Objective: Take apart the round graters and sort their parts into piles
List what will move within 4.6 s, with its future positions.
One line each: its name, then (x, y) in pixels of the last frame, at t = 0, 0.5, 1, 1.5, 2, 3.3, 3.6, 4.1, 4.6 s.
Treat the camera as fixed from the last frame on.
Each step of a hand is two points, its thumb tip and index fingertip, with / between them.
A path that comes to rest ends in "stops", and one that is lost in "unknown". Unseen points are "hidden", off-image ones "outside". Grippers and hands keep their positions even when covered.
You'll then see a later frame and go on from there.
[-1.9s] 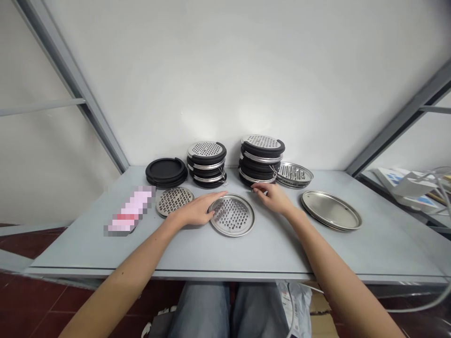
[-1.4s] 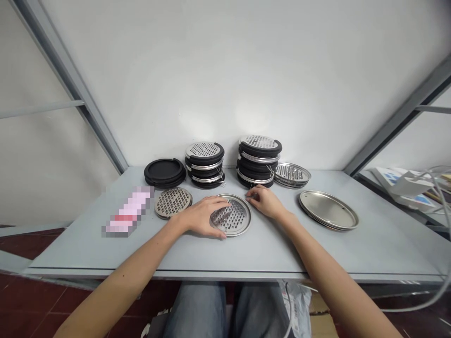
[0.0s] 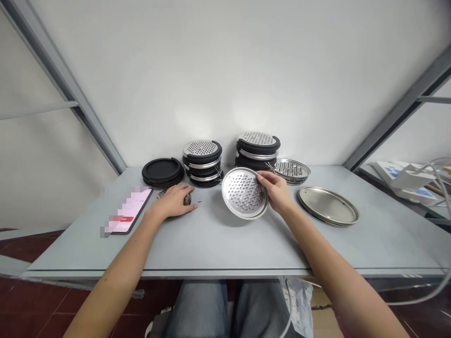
perforated steel grater disc: (246, 193) (224, 199) (221, 203) (220, 204) (221, 204) (230, 208) (228, 206) (228, 207) (234, 223)
round steel tray: (245, 194) (223, 200) (220, 204) (219, 205) (220, 205) (230, 209) (227, 207) (228, 208) (234, 224)
small metal ring clip: hidden (242, 211) (247, 210) (253, 210) (250, 209) hidden hidden hidden hidden
left hand: (197, 204)/(195, 189) (215, 212)/(214, 184) (215, 222)/(214, 188) (214, 223)/(212, 189) (215, 224)/(213, 190) (218, 215)/(227, 196) (211, 200)/(218, 187) (219, 210)/(211, 197) (222, 214)/(223, 195)
right hand: (259, 175)/(257, 173) (239, 188)/(237, 184) (244, 201)/(242, 198) (253, 212)/(254, 208) (251, 212)/(250, 208) (244, 195)/(242, 196) (247, 196)/(246, 197) (246, 193)/(246, 196) (236, 200)/(233, 202)

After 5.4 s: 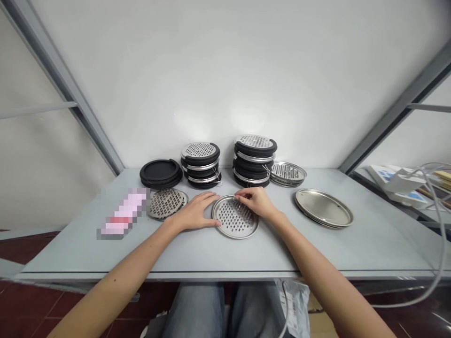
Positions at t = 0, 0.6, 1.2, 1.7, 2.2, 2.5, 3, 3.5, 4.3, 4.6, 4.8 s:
perforated steel grater disc: (235, 217) (232, 209) stops
round steel tray: (235, 218) (232, 210) stops
left hand: (220, 224)/(221, 196) (226, 229)/(224, 196) (220, 231)/(226, 203) (221, 237)/(232, 210) (224, 243)/(233, 209) (223, 244)/(232, 211) unknown

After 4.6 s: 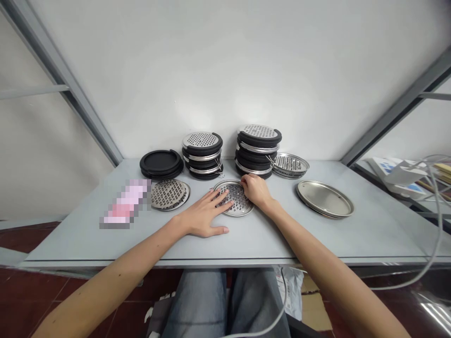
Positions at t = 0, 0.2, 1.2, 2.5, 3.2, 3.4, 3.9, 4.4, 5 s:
perforated steel grater disc: (234, 198) (233, 198) (233, 201) (234, 204) (237, 194) (237, 192) (222, 190) (219, 191) (168, 187)
right hand: (242, 182)/(241, 182) (243, 182)/(241, 183) (256, 184)/(255, 187) (239, 187)/(237, 190) (246, 177)/(244, 174) (246, 177)/(246, 170) (234, 187)/(233, 175) (233, 191)/(229, 177) (243, 177)/(236, 177)

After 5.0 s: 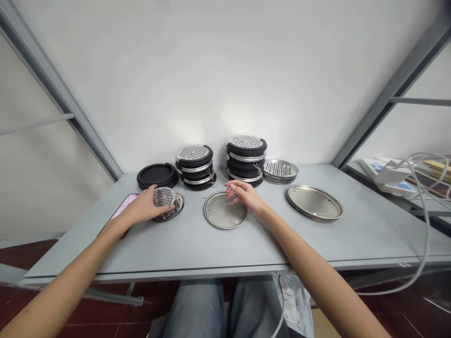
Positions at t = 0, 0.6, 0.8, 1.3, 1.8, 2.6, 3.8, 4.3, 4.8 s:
left hand: (173, 204)/(157, 184) (176, 204)/(160, 184) (177, 206)/(160, 184) (177, 206)/(161, 182) (181, 211)/(166, 184) (181, 208)/(168, 185) (196, 211)/(186, 189) unknown
right hand: (230, 186)/(226, 186) (236, 179)/(226, 189) (239, 177)/(226, 190) (238, 177)/(226, 191) (236, 178)/(226, 191) (234, 180)/(226, 191) (236, 183)/(234, 187) (236, 193)/(231, 190) (235, 191)/(229, 191)

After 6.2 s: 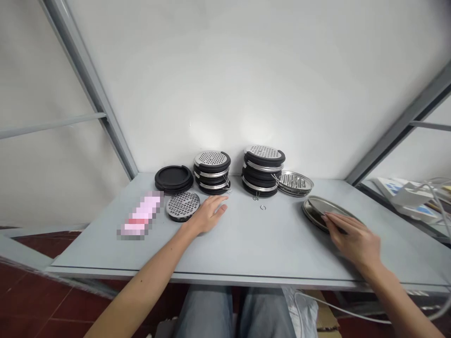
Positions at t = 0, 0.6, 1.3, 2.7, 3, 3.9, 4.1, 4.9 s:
round steel tray: (334, 212) (333, 214) (322, 212) (317, 210) stops
round grater with black rim: (212, 161) (212, 161) (212, 161) (214, 160) (212, 160) (230, 168) (242, 193) (249, 213)
stack of round steel trays: (330, 221) (333, 220) (321, 218) (317, 216) stops
small metal ring clip: (263, 207) (263, 207) (263, 207) (258, 199) (257, 197) hidden hidden hidden
left hand: (226, 205)/(231, 198) (226, 205)/(231, 202) (228, 207)/(232, 207) (220, 174)/(216, 153) (216, 177)/(214, 161) (227, 184)/(236, 174) (234, 208)/(245, 199) (230, 215)/(241, 208)
right hand: (326, 218)/(324, 217) (317, 220)/(317, 217) (306, 214)/(308, 204) (259, 197)/(256, 201) (259, 197)/(257, 200) (262, 192)/(257, 198) (275, 184)/(258, 187) (255, 195)/(247, 194)

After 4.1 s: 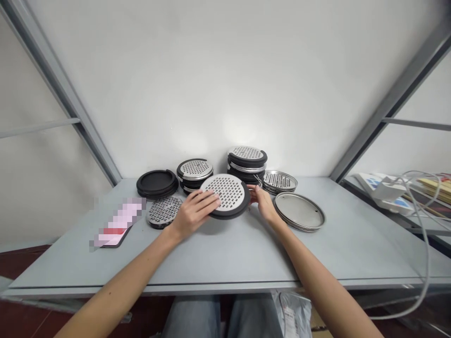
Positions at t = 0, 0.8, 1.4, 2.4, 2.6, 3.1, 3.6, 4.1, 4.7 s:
round grater with black rim: (225, 195) (231, 216) (216, 204) (217, 207) (217, 207) (221, 204) (221, 205) (220, 209) (221, 214)
left hand: (213, 212)/(223, 202) (210, 220)/(219, 211) (208, 212)/(209, 202) (216, 221)/(217, 206) (217, 220)/(217, 206) (212, 214)/(217, 200) (218, 217)/(219, 204) (218, 225)/(219, 206) (221, 239)/(216, 202)
right hand: (255, 185)/(241, 189) (237, 197)/(230, 196) (233, 214)/(230, 192) (231, 215)/(225, 203) (231, 214)/(226, 202) (238, 209)/(232, 198) (232, 211)/(228, 199) (231, 224)/(227, 209) (229, 240)/(226, 197)

